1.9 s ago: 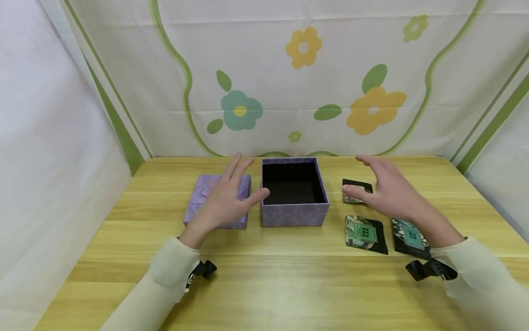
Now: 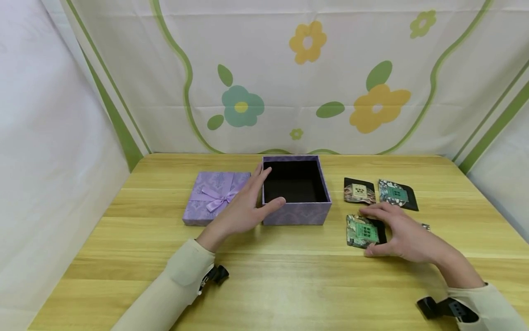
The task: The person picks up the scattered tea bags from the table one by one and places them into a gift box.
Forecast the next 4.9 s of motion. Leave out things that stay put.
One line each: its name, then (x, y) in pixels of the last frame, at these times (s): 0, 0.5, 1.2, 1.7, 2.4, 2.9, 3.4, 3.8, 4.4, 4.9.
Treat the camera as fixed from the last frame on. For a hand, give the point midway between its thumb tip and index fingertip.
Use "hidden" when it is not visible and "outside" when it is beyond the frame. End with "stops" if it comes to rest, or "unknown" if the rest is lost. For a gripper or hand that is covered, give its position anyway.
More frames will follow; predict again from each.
light green label tea bag: (367, 233) (366, 232) (367, 233) (366, 234) (369, 231) (371, 224) (372, 211) (372, 200) (369, 187) (361, 176)
right hand: (361, 232) (362, 233) (361, 233) (360, 235) (362, 233) (366, 224) (367, 211) (369, 201) (365, 188) (356, 177)

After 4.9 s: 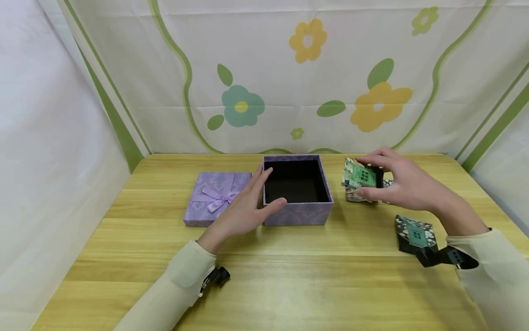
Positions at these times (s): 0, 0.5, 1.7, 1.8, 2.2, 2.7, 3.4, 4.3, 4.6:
light green label tea bag: (363, 176) (348, 170) (318, 170) (316, 171) (309, 173) (303, 174) (293, 182) (287, 193) (287, 193)
right hand: (358, 176) (342, 170) (313, 170) (311, 170) (303, 173) (297, 173) (287, 181) (287, 185) (291, 180)

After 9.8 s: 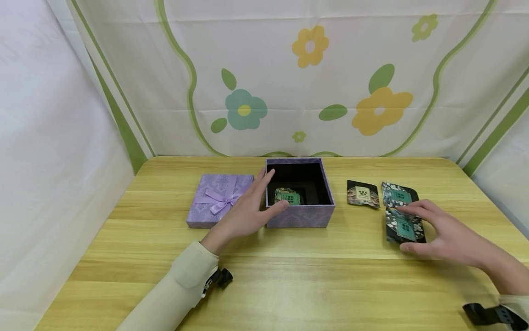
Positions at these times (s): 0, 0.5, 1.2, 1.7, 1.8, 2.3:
teal label floral tea bag: (405, 227) (387, 214) (362, 198) (349, 181) (344, 179) (318, 180)
right hand: (400, 228) (383, 216) (358, 199) (344, 182) (338, 181) (313, 181)

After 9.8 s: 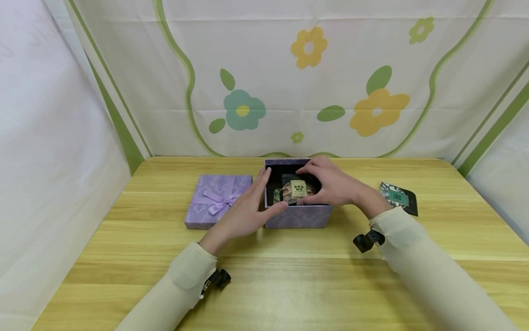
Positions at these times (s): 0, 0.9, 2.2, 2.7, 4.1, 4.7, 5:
teal and black tea bag: (398, 198) (398, 198) (398, 198) (397, 197) (380, 187) (346, 171) (328, 171)
right hand: (298, 187) (327, 178) (398, 197) (402, 198) (381, 189) (345, 172) (328, 171)

